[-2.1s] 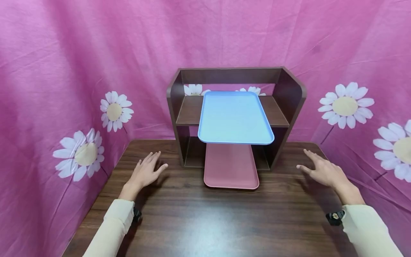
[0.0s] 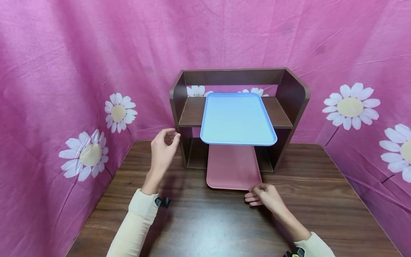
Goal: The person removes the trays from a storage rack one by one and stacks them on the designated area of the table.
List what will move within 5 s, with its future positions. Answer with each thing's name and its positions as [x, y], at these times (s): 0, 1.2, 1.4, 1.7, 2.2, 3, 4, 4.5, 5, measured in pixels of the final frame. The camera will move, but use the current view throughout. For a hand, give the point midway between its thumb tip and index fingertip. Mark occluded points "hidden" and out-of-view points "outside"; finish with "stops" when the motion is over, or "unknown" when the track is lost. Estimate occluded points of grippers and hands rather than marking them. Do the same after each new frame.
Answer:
pink tray: [233, 163] [236, 163] [241, 163] [242, 163] [242, 162] [240, 162] hidden hidden [237, 182]
left hand: [180, 133] [186, 121] stops
right hand: [256, 192] [249, 188] [255, 184] [262, 182] [264, 178] [274, 172] unknown

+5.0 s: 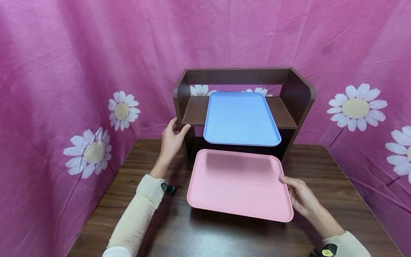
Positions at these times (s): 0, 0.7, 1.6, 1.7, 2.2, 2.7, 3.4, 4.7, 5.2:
pink tray: [240, 182] [236, 195] [235, 200] stops
right hand: [287, 181] [281, 191] [272, 197] [273, 197] [277, 200] [278, 198] [278, 198] [270, 171] [263, 159]

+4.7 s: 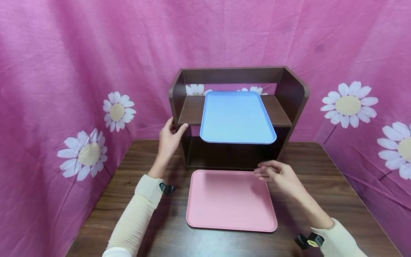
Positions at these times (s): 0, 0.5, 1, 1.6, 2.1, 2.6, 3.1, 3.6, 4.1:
right hand: [266, 168] [259, 157] [254, 148] [252, 139] [256, 135] [267, 134] [270, 135] [275, 133] [280, 132]

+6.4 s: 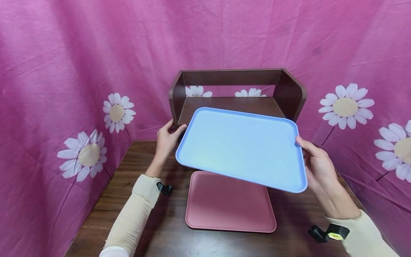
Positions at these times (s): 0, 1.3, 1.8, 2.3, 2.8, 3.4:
blue tray: [243, 146] [240, 179] [238, 184] [234, 193] [233, 195] hidden
right hand: [305, 141] [296, 171] [291, 179] [284, 186] [281, 188] unknown

